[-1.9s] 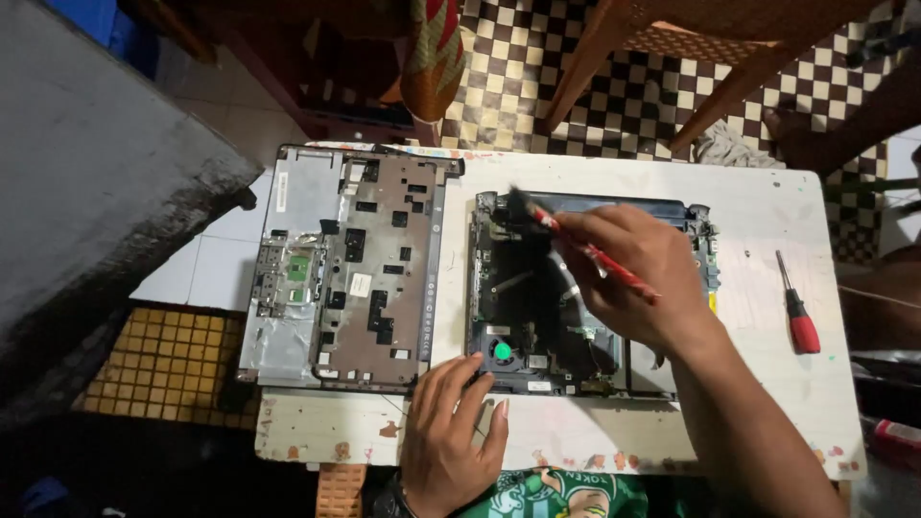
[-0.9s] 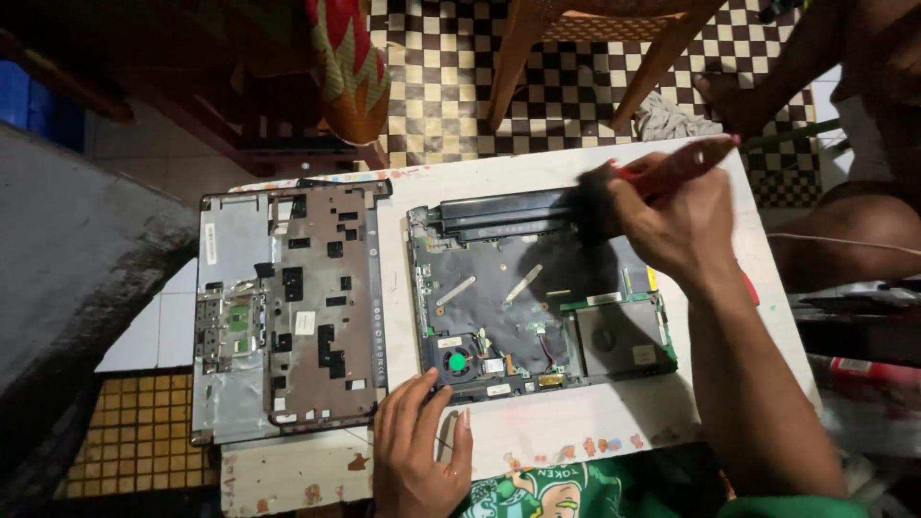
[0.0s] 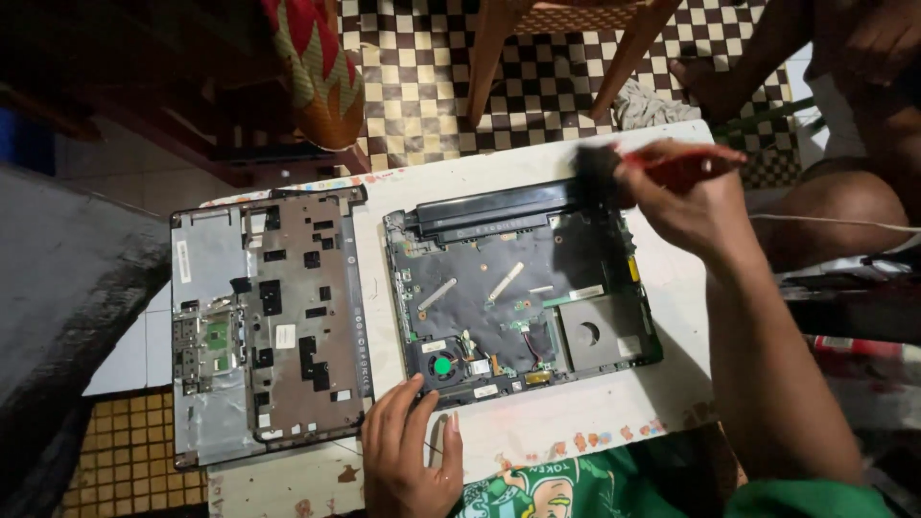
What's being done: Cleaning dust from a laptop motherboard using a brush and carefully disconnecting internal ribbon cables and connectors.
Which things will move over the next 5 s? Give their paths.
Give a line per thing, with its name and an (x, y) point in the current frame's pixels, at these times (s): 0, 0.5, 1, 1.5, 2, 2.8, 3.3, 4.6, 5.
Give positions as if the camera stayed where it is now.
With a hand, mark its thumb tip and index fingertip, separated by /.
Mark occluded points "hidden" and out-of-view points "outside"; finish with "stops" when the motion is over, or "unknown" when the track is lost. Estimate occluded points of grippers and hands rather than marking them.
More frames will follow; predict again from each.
red-handled paintbrush with black bristles: (659, 168) (688, 161) (730, 162) (686, 284) (706, 323) (752, 310) (691, 410) (654, 324) (650, 348)
right hand: (628, 171)/(627, 167) (656, 156)/(653, 150) (709, 151)/(705, 145) (654, 300)/(649, 289) (667, 346)/(664, 323) (716, 297)/(711, 284) (646, 410)/(627, 404) (620, 316)/(614, 299) (609, 332)/(605, 295)

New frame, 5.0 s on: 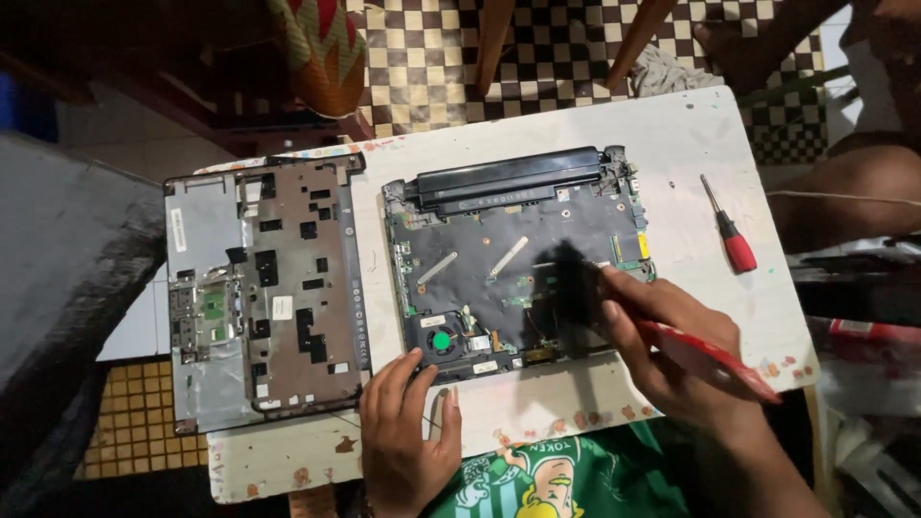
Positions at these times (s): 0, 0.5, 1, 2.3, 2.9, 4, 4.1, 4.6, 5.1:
red-handled paintbrush with black bristles: (655, 331) (589, 279) (500, 369) (422, 196) (469, 320) (462, 188) (470, 216) (497, 192) (570, 168)
left hand: (449, 394)/(435, 372) (449, 396)/(435, 372) (446, 398)/(435, 371) (442, 399)/(432, 374) (418, 401)/(377, 368) (434, 400)/(396, 358) (435, 398)/(401, 357) (439, 398)/(421, 365) (443, 396)/(421, 362)
right hand: (612, 313)/(609, 274) (571, 288)/(570, 258) (499, 397)/(491, 392) (393, 228)/(388, 215) (447, 354)/(449, 357) (426, 206)/(434, 218) (436, 237)/(434, 233) (481, 209)/(464, 171) (544, 205)/(541, 178)

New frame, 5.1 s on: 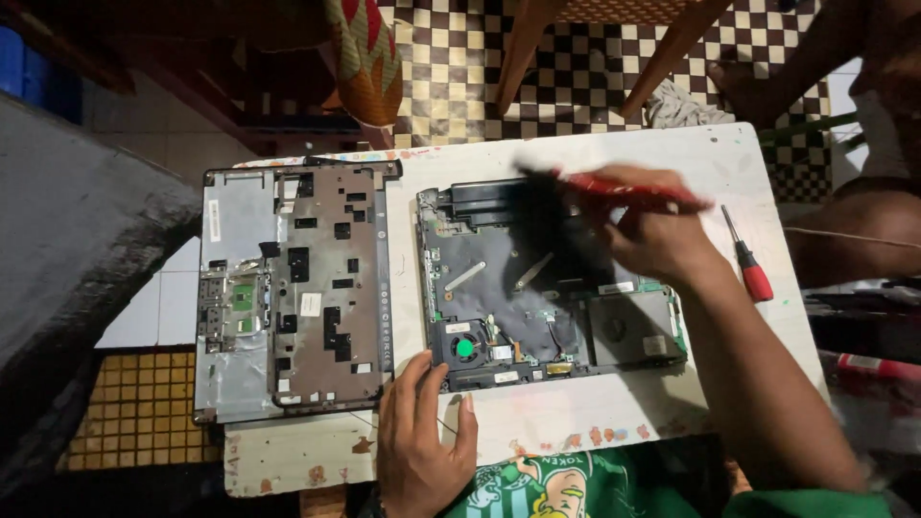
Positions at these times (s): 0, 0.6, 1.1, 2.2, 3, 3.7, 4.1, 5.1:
red-handled paintbrush with black bristles: (604, 187) (661, 157) (687, 185) (729, 161) (746, 155) (715, 328) (737, 384) (742, 391)
right hand: (576, 221)/(575, 195) (663, 161)/(664, 146) (642, 198)/(647, 181) (685, 163)/(681, 182) (711, 148)/(715, 152) (685, 340)/(695, 342) (707, 390)/(702, 396) (723, 394)/(681, 358)

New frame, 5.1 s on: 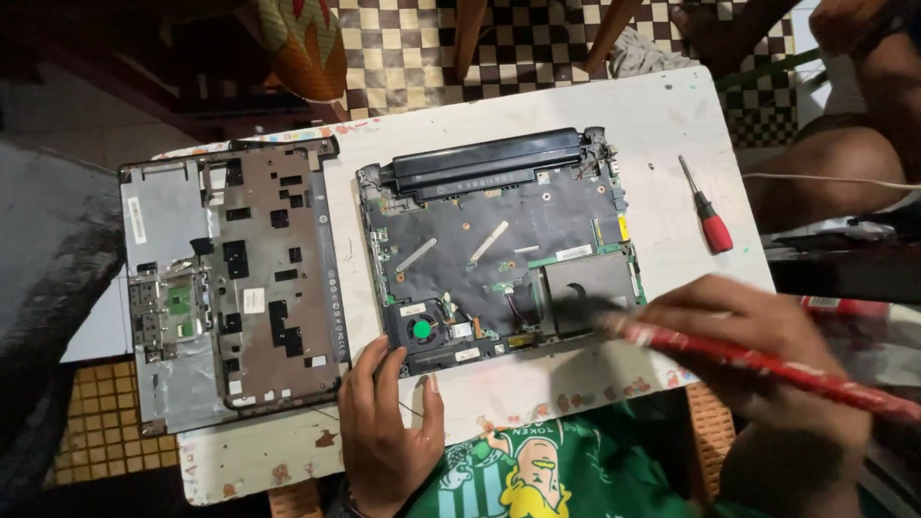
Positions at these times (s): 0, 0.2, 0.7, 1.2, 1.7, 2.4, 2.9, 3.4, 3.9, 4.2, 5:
red-handled paintbrush with black bristles: (698, 348) (657, 353) (697, 342) (576, 347) (546, 371) (570, 333) (521, 363) (542, 250) (429, 253) (389, 251) (380, 138)
right hand: (679, 354)/(638, 320) (624, 375)/(596, 340) (692, 358)/(657, 331) (590, 359)/(569, 323) (546, 378)/(520, 355) (600, 362)/(554, 320) (522, 372)/(489, 361) (532, 278)/(519, 243) (424, 307)/(399, 280) (393, 285)/(381, 285) (393, 184)/(377, 167)

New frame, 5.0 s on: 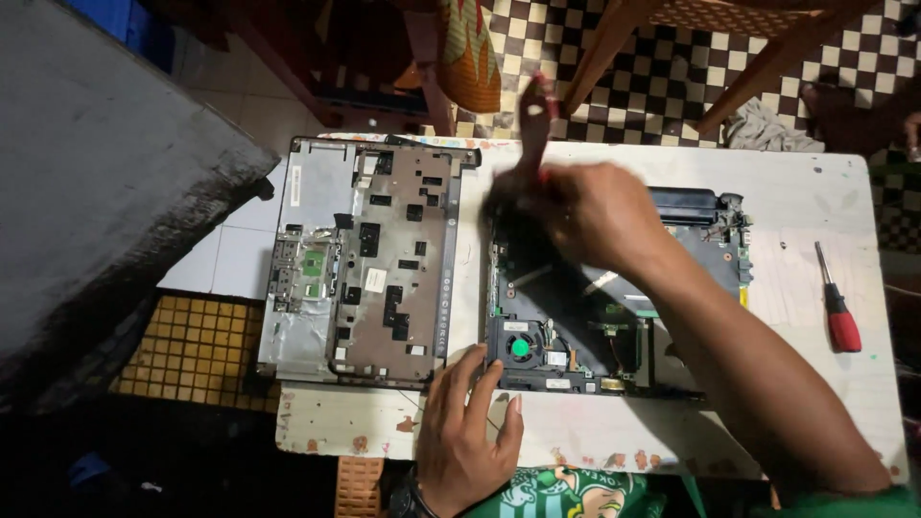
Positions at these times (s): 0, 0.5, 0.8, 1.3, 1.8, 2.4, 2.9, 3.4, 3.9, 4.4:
red-handled paintbrush with black bristles: (530, 161) (548, 123) (555, 119) (572, 134) (648, 163) (661, 220) (638, 273) (610, 320) (703, 235) (737, 226)
right hand: (531, 206)/(517, 186) (530, 176)/(527, 162) (529, 168)/(535, 177) (576, 207)/(572, 206) (625, 216)/(609, 187) (680, 257)/(678, 204) (652, 301)/(658, 242) (651, 342)/(623, 302) (721, 282)/(708, 244) (733, 256)/(734, 219)

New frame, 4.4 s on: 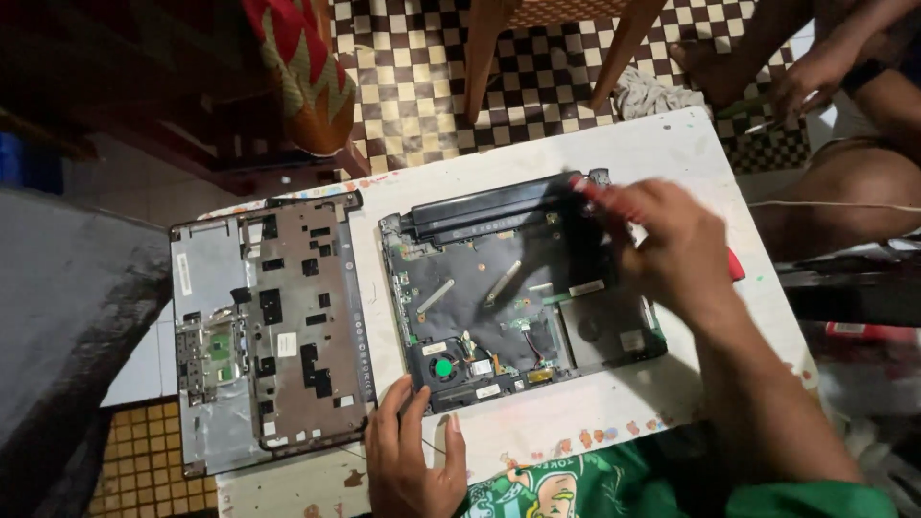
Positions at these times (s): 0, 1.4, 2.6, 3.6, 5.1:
red-handled paintbrush with black bristles: (604, 200) (688, 172) (457, 181) (462, 283) (649, 254)
right hand: (611, 228)/(599, 195) (648, 166)/(660, 178) (408, 206)/(405, 137) (440, 296)/(406, 254) (616, 264)/(617, 242)

